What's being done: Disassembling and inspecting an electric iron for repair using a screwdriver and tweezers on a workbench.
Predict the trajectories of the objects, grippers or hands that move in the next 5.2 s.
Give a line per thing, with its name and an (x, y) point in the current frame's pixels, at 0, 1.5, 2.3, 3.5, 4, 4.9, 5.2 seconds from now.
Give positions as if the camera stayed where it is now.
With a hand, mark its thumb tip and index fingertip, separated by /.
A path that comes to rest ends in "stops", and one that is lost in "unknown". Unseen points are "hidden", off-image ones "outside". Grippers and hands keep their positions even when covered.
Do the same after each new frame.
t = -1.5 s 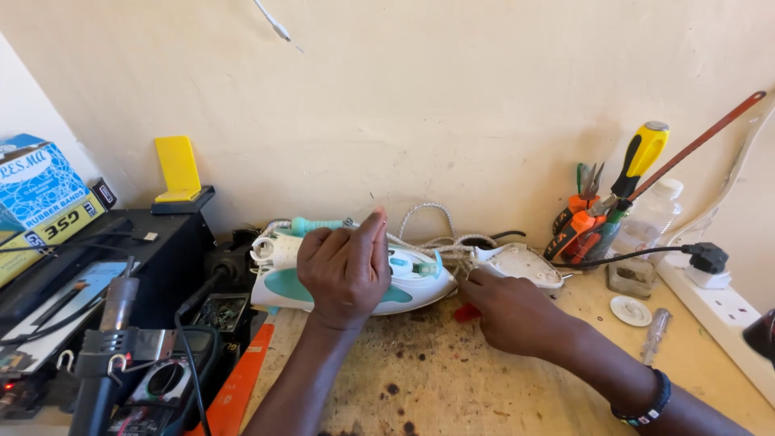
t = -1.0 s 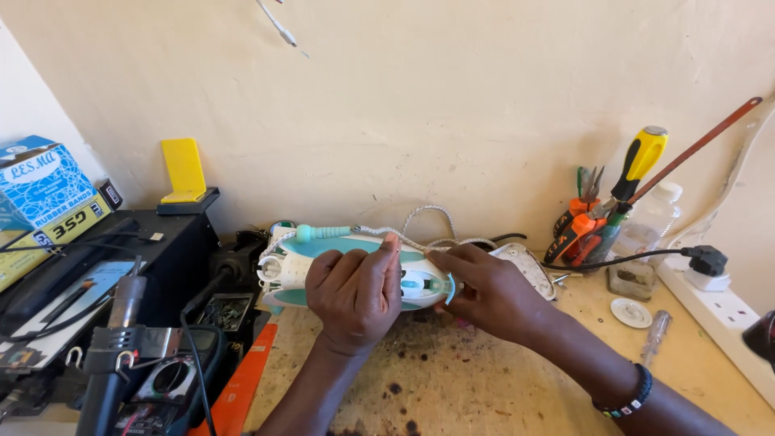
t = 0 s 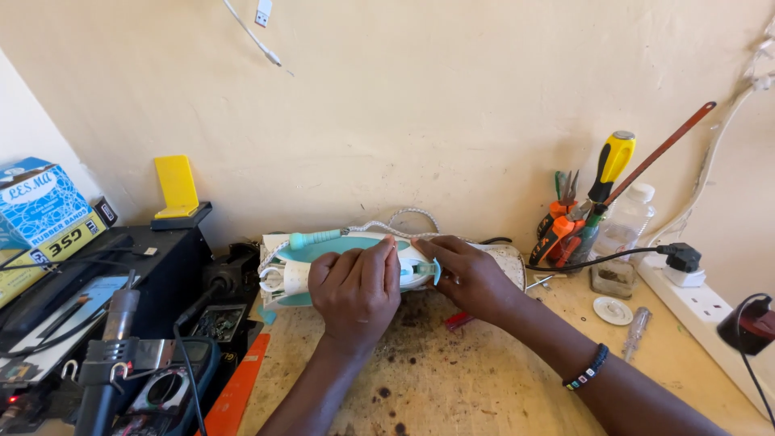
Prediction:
dark metal tweezers: hidden (517, 312) (517, 312) (488, 308) (506, 314) (438, 251) (432, 249)
left hand: (392, 241)/(390, 242) (407, 239)/(404, 232) (400, 242)/(401, 252) (401, 243)/(399, 250) (401, 244)/(399, 248) stops
right hand: (424, 279)/(415, 242) (417, 243)/(412, 245) (509, 291)/(512, 296) (508, 306)/(510, 303) (524, 324)/(522, 317) (466, 259)/(438, 247) (458, 255)/(431, 246)

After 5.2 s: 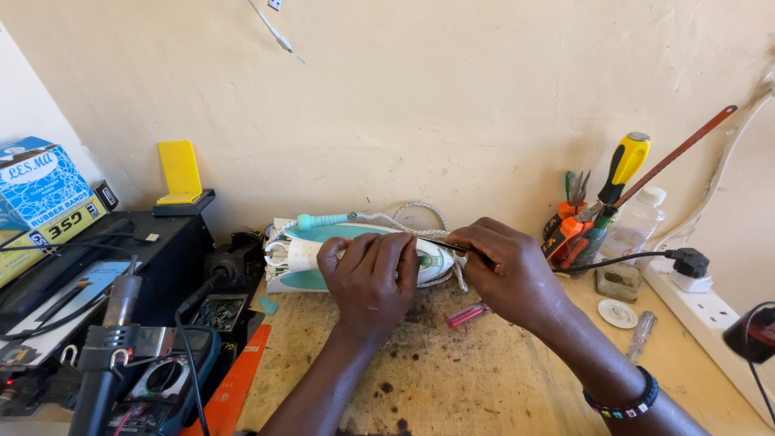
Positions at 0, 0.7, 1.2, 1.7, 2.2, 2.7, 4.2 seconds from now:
dark metal tweezers: (446, 243) (439, 252) (434, 270) (432, 266) (445, 264) (445, 239) (452, 262)
left hand: (415, 237)/(411, 236) (393, 250)/(410, 237) (394, 258)/(409, 242) (420, 261)/(416, 245) (415, 250)/(417, 254) (424, 247)/(418, 252) (427, 265)/(415, 243)
right hand: (470, 251)/(443, 240) (484, 262)/(453, 258) (471, 301)/(446, 276) (463, 305)/(441, 269) (478, 270)/(451, 259) (441, 242)/(438, 235) (444, 261)/(440, 257)

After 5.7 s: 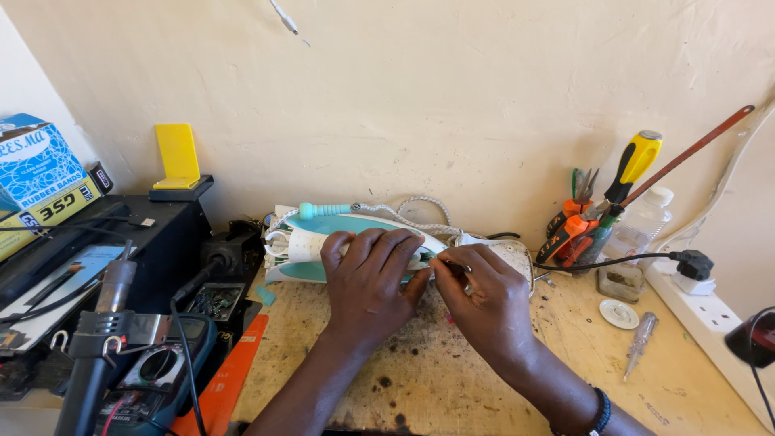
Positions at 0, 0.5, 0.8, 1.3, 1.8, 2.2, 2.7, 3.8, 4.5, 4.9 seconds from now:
dark metal tweezers: (451, 262) (453, 261) (455, 262) (444, 244) (435, 248) (429, 250) (431, 250) (466, 230) hidden hidden
left hand: (434, 261)/(420, 237) (432, 262)/(419, 238) (433, 262)/(419, 239) (425, 262)/(417, 239) (423, 261)/(417, 239) (425, 261)/(417, 239) (427, 262)/(419, 239) (423, 274)/(417, 251) (421, 278)/(417, 256) (416, 286)/(417, 259)
right hand: (437, 262)/(438, 261) (441, 258)/(440, 259) (441, 259)/(440, 261) (444, 244)/(435, 241) (434, 247)/(426, 248) (425, 253)/(425, 253) (422, 255)/(427, 255) (461, 235)/(460, 232) (477, 241)/(460, 236) (501, 290)/(490, 284)

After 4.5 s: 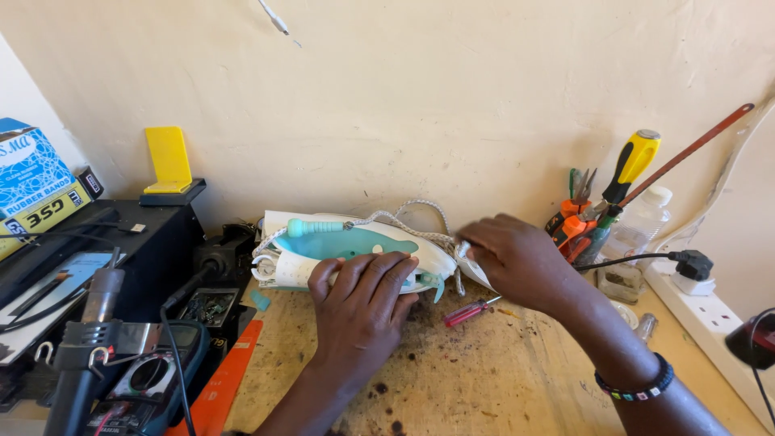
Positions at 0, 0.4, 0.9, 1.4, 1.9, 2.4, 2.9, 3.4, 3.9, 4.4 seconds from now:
white and teal electric iron: (351, 253) (350, 253) (351, 251) (351, 249) (352, 238) (361, 194) (407, 170) (476, 197) stops
left hand: (416, 284)/(412, 261) (412, 292)/(412, 264) (406, 287)/(406, 256) (303, 251)/(292, 253) (303, 240)/(299, 234) (372, 212)/(267, 167) (420, 208)/(350, 107) (463, 238)/(515, 148) (453, 231)/(487, 134) (328, 194)/(373, 176)
right hand: (473, 244)/(456, 239) (499, 293)/(488, 287) (411, 297)/(395, 236) (409, 285)/(403, 229) (403, 273)/(411, 222) (413, 246)/(414, 208) (438, 257)/(428, 234) (426, 280)/(410, 255) (473, 221)/(472, 202) (483, 224)/(500, 221)

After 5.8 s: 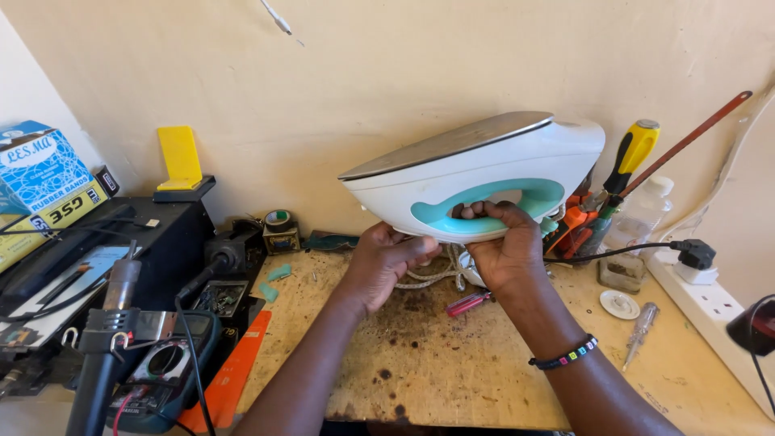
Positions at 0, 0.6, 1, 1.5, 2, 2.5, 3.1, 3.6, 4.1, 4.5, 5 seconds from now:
white and teal electric iron: (475, 177) (487, 168) (499, 148) (507, 157) (491, 160) (491, 170) (470, 168) (469, 163) (454, 172) (475, 156) (498, 150)
left hand: (432, 245)/(425, 215) (417, 246)/(417, 220) (393, 206)/(399, 197) (389, 204)/(382, 157) (373, 219)/(365, 187) (378, 236)/(368, 213) (385, 211)/(387, 202) (283, 186)/(339, 197) (308, 196)/(349, 163) (321, 213)/(340, 196) (307, 192)/(335, 176)
right hand: (483, 208)/(492, 209) (492, 203)/(504, 202) (483, 182)/(494, 177) (503, 195)/(516, 185) (479, 184)/(495, 176) (487, 198)/(484, 202) (477, 188)/(493, 203) (480, 192)/(498, 193) (471, 202)/(485, 200) (490, 187)/(502, 185) (500, 189)/(506, 183)

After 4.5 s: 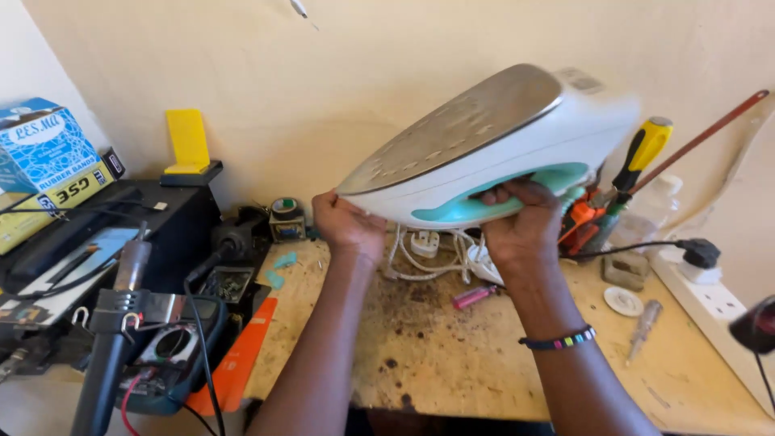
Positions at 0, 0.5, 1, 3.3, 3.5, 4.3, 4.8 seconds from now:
white and teal electric iron: (490, 151) (515, 146) (494, 152) (496, 195) (483, 155) (423, 172) (390, 172)
left hand: (333, 203)/(352, 187) (321, 181)/(349, 167) (401, 217)/(420, 193) (411, 253)/(408, 224) (421, 241)/(400, 193) (410, 212)/(397, 166) (375, 196)/(368, 159)
right hand: (506, 182)/(518, 181) (515, 185)/(522, 180) (506, 178)/(513, 185) (518, 199)/(517, 193) (487, 190)/(498, 179) (443, 140)/(460, 131) (452, 252)/(451, 249)

